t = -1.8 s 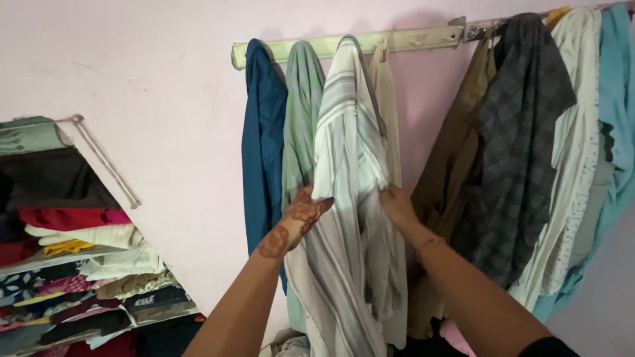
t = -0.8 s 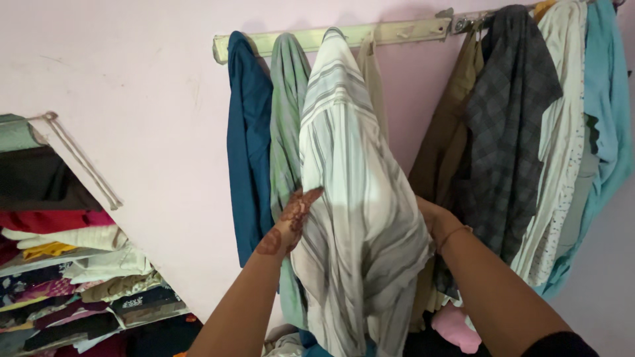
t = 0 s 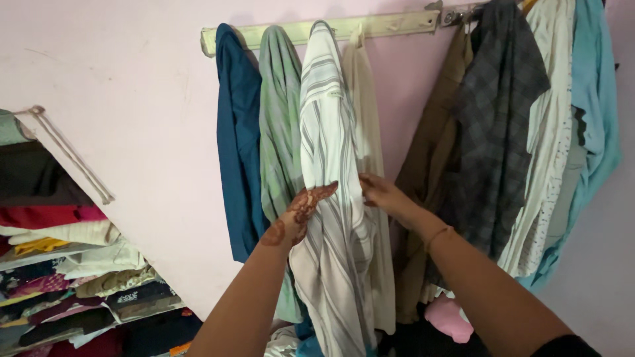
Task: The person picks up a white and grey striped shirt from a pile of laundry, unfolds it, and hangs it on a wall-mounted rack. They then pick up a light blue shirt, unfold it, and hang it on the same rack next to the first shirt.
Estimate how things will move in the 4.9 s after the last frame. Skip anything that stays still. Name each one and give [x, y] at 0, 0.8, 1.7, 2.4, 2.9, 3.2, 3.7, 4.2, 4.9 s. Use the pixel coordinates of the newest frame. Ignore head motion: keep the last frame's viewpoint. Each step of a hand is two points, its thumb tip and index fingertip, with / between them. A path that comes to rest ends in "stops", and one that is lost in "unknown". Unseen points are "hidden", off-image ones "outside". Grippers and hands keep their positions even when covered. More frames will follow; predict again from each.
left hand: [310, 190]/[332, 189] [319, 196]/[333, 194] [264, 202]/[269, 199] [273, 210]/[281, 205] [272, 221]/[268, 217] [269, 219]/[269, 209] [332, 173]/[325, 142] [315, 214]/[317, 189] [322, 273]/[322, 243]
right hand: [361, 185]/[355, 177] [352, 185]/[351, 183] [383, 183]/[388, 185] [382, 195]/[382, 193] [396, 199]/[399, 198] [395, 202]/[403, 191] [340, 167]/[345, 135] [335, 211]/[335, 184] [343, 278]/[345, 245]

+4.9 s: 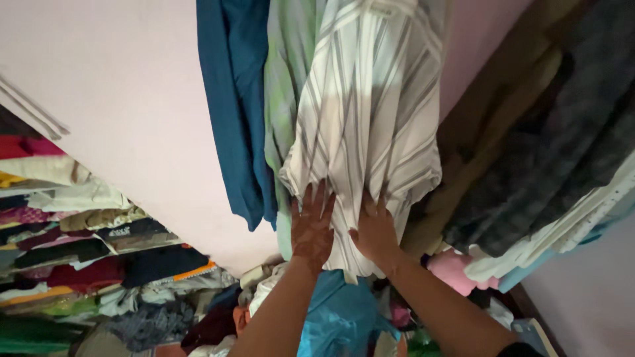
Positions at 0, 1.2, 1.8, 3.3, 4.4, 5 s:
white and grey striped shirt: [363, 124] [414, 190] stops
light blue shirt: [342, 315] [342, 315] [342, 315] [286, 319] [293, 322] [285, 331]
left hand: [328, 227]/[333, 194] outside/[296, 335] outside/[295, 343] [336, 332]/[335, 320] [342, 335]/[334, 317] [321, 325]/[318, 325]
right hand: [350, 234]/[359, 197] [331, 342]/[331, 314] [332, 334]/[331, 312] [326, 299]/[338, 298] [351, 326]/[352, 322] [350, 320]/[349, 316]

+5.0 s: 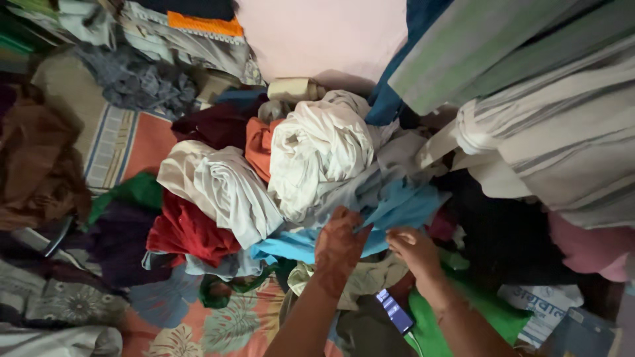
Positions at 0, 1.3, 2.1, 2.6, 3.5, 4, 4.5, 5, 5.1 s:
light blue shirt: [372, 220] [479, 286] hidden hidden hidden hidden hidden hidden hidden
left hand: [370, 228]/[363, 225] [461, 183]/[440, 196] unknown
right hand: [391, 237]/[388, 232] [453, 194]/[447, 194] unknown

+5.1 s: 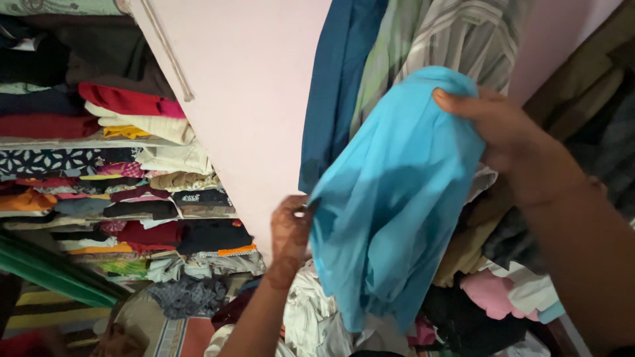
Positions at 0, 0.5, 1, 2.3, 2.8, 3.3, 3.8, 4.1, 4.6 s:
light blue shirt: [395, 198] [390, 201] [399, 211] [347, 191] [342, 227] [342, 229] [324, 218] [317, 212] [316, 205]
left hand: [315, 205]/[313, 198] [298, 190]/[277, 160] [330, 169]/[330, 159] [216, 249]/[219, 234] [247, 136]/[265, 116] [335, 140]/[346, 125] [320, 93]/[313, 89] [309, 78]/[299, 94] [249, 53]/[230, 84]
right hand: [440, 95]/[419, 93] [429, 104]/[411, 101] [415, 125]/[400, 127] [382, 65]/[367, 66] [322, 100]/[318, 96] [321, 116]/[330, 106] [357, 144]/[365, 137] [358, 174]/[360, 168] [377, 130]/[368, 141]

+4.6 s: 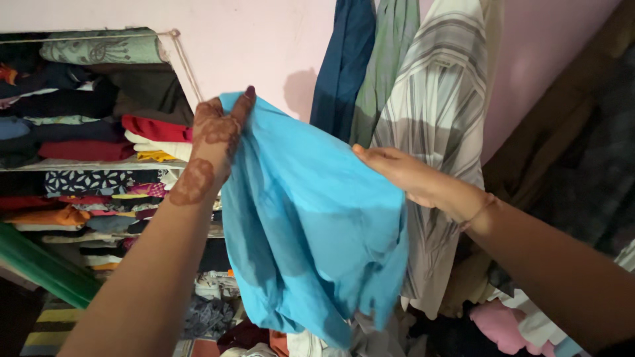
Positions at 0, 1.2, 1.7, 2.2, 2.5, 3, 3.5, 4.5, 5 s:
light blue shirt: [308, 218] [169, 197] [135, 193] [164, 184] [198, 183] [259, 198] [300, 222] [340, 208] [320, 218]
left hand: [253, 92]/[236, 116] outside/[16, 72] outside [23, 45]/[33, 26] [89, 39]/[100, 25] [245, 82]/[260, 77] [273, 103]/[265, 112] [265, 156]/[267, 144] [285, 77]/[290, 98]
right hand: [359, 152]/[355, 164] [393, 210]/[391, 199] [408, 233]/[408, 215] [413, 246]/[417, 238] [385, 222]/[387, 220] [301, 92]/[291, 73] [275, 115]/[314, 106] [310, 71]/[371, 81] [319, 80]/[338, 104]

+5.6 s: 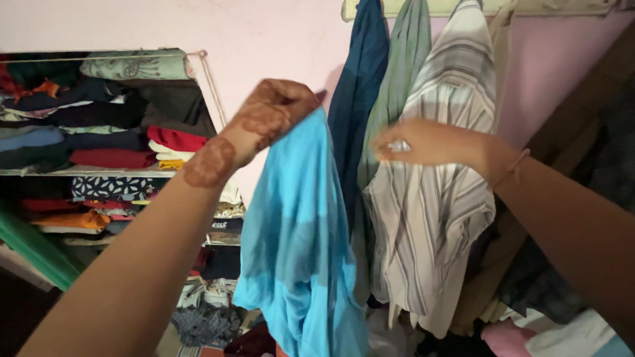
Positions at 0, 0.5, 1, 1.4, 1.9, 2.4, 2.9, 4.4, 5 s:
light blue shirt: [301, 238] [344, 240] [359, 243] [366, 248] [347, 240] [333, 246] [370, 243] [501, 266] [507, 222]
left hand: [306, 105]/[313, 113] [322, 127]/[321, 140] [307, 195]/[298, 201] [324, 140]/[338, 152] [348, 109]/[330, 148] [373, 117]/[340, 147] [398, 111]/[391, 137] [525, 164]/[523, 167] [483, 129]/[488, 118]
right hand: [384, 161]/[378, 155] [328, 128]/[358, 145] [347, 115]/[401, 124] [342, 126]/[394, 134] [380, 160]/[385, 169] [395, 126]/[385, 142] [400, 128]/[437, 145] [597, 157]/[598, 144] [578, 102]/[577, 89]

